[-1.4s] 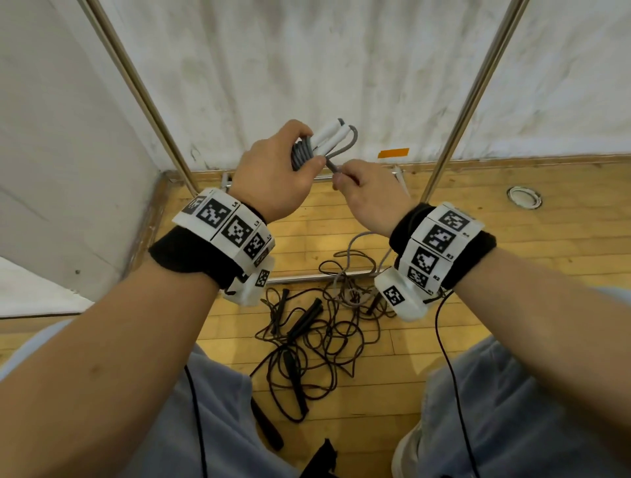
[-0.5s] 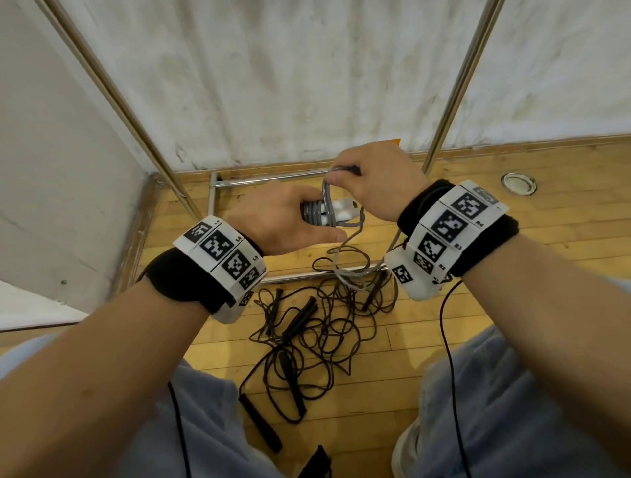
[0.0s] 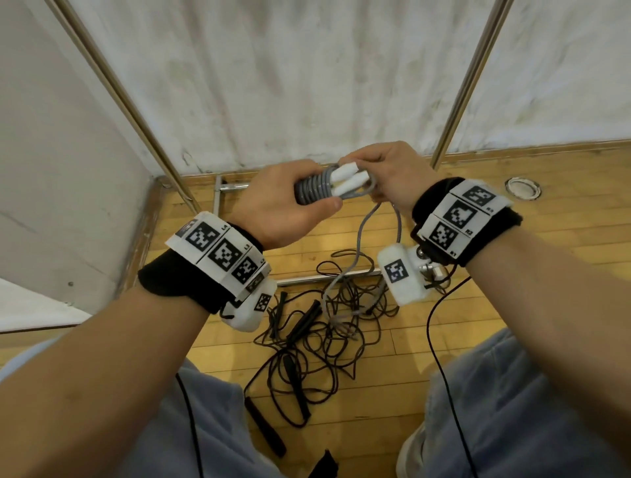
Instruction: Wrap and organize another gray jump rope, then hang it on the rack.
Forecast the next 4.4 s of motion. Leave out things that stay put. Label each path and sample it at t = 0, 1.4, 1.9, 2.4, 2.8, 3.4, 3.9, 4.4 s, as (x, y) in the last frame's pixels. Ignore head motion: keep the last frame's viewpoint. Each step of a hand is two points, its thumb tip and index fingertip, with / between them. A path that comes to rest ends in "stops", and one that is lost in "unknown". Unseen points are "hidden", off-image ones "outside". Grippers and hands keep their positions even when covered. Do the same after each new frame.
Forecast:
gray jump rope with white handles: (317, 187) (298, 200) (321, 215) (320, 200) (308, 177) (291, 163) (297, 203) (320, 200)
left hand: (342, 197)/(334, 185) (309, 208)/(298, 199) (333, 229)/(326, 215) (346, 211)/(333, 200) (326, 162)/(317, 154) (308, 162)/(298, 148) (310, 212)/(303, 206) (348, 211)/(342, 202)
right hand: (346, 162)/(337, 165) (313, 202)/(323, 217) (322, 179)/(336, 204) (324, 167)/(331, 184) (326, 168)/(330, 196) (315, 192)/(306, 199) (314, 204)/(323, 217) (328, 162)/(346, 189)

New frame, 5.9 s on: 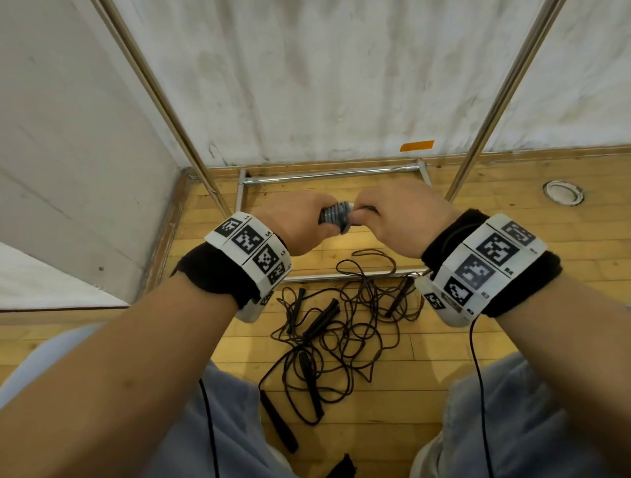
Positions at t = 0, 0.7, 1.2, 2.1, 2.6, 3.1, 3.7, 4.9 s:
gray jump rope with white handles: (335, 215) (368, 190) (347, 174) (343, 182) (346, 171) (353, 164) (347, 158) (347, 180)
left hand: (341, 224)/(336, 220) (394, 210)/(383, 197) (370, 156)/(347, 144) (349, 148)/(339, 147) (359, 152)/(332, 140) (369, 183)/(347, 138) (364, 159)/(342, 130) (359, 189)/(353, 165)
right hand: (346, 203)/(353, 213) (369, 147)/(374, 168) (366, 171)/(347, 167) (369, 162)/(366, 181) (374, 160)/(374, 184) (362, 164)/(362, 178) (377, 156)/(374, 151) (369, 184)/(363, 178)

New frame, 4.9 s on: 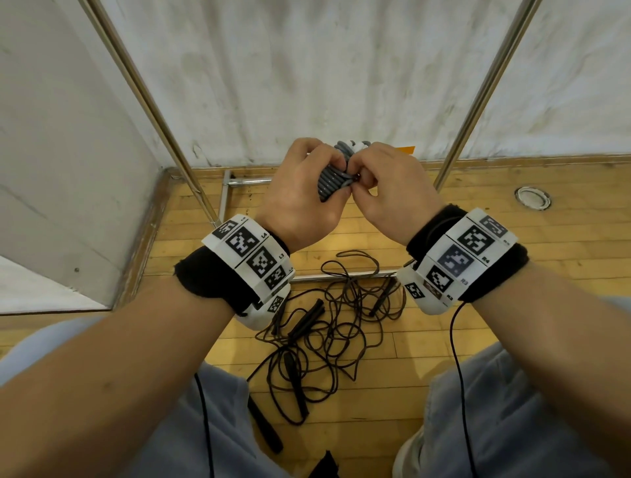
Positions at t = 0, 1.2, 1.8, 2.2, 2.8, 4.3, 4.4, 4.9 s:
gray jump rope with white handles: (333, 178) (334, 180) (333, 181) (336, 180) (342, 182) (332, 179) (333, 180) (341, 156)
left hand: (345, 188)/(339, 165) (342, 186)/(343, 181) (343, 180)/(347, 167) (341, 182)/(351, 167) (343, 143)/(353, 166) (347, 155)/(350, 160) (346, 158)/(349, 158) (355, 161)/(345, 135)
right hand: (354, 183)/(349, 177) (348, 191)/(348, 188) (353, 184)/(350, 170) (350, 180)/(354, 172) (364, 157)/(364, 160) (362, 160)/(362, 162) (364, 164)/(361, 166) (359, 160)/(352, 164)

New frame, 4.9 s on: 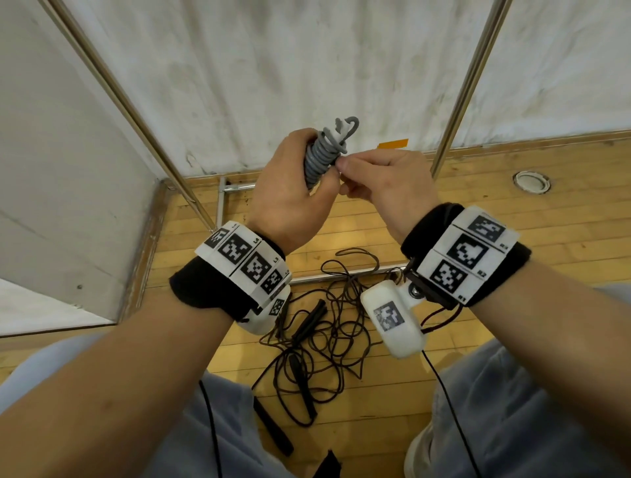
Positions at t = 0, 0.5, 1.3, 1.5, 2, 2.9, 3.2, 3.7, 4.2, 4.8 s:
gray jump rope with white handles: (321, 158) (335, 155) (318, 184) (319, 187) (323, 190) (325, 165) (322, 177) (314, 193) (303, 171) (320, 191)
left hand: (335, 162)/(325, 136) (344, 169)/(327, 139) (321, 154)/(329, 156) (320, 154)/(329, 153) (331, 161)/(343, 165) (338, 163)/(333, 148) (343, 155)/(337, 149) (327, 158)/(320, 147) (326, 152)/(319, 164) (334, 157)/(336, 138)
right hand: (340, 161)/(333, 165) (343, 165)/(342, 166) (337, 160)/(338, 153) (341, 165)/(341, 158) (345, 165)/(352, 166) (357, 150)/(354, 158) (351, 146)/(344, 166) (348, 153)/(337, 169) (350, 145)/(342, 167) (347, 124)/(342, 129)

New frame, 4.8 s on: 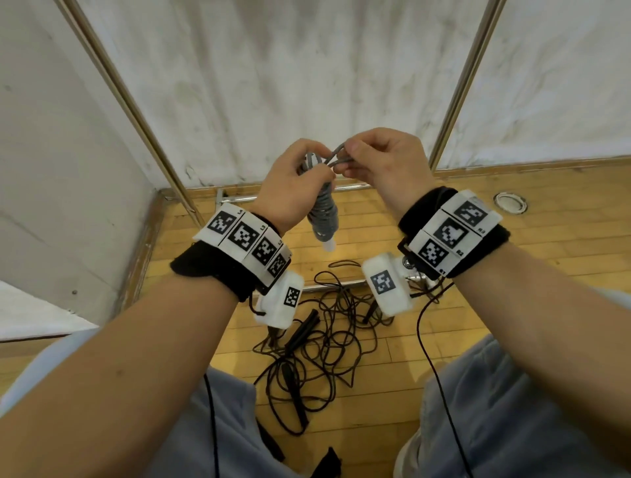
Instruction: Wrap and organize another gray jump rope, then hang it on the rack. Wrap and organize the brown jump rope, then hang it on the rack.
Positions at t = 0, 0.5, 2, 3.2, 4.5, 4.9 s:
gray jump rope with white handles: (321, 202) (319, 100) outside hidden hidden hidden
brown jump rope: (359, 306) (359, 306) (359, 306) (348, 307) (300, 229) (312, 210)
left hand: (335, 172)/(337, 156) outside/(329, 0) unknown
right hand: (347, 145)/(343, 149) (324, 2)/outside unknown

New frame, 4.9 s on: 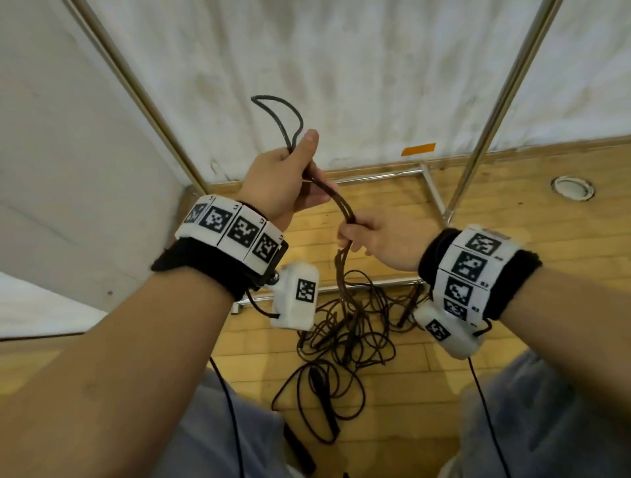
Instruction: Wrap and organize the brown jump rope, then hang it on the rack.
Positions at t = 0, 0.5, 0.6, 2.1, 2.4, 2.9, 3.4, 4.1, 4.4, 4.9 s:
brown jump rope: (343, 222) (395, 241) (387, 239) (378, 211) (360, 214) (386, 194) (373, 200) (346, 204) (347, 208) (367, 200)
left hand: (314, 128)/(318, 165) (332, 235)/(353, 239) (323, 241)/(334, 249) (366, 162)/(363, 177) (361, 183)/(360, 194) (338, 201)/(326, 227) (320, 240)/(316, 213) (348, 163)/(354, 191) (311, 116)/(329, 144) (377, 232)/(376, 204)
right hand: (340, 225)/(337, 242) (414, 105)/(399, 137) (432, 93)/(412, 124) (358, 192)/(357, 200) (357, 164)/(346, 187) (428, 111)/(417, 129) (435, 93)/(422, 113) (383, 125)/(385, 117) (322, 219)/(332, 250) (375, 131)/(372, 157)

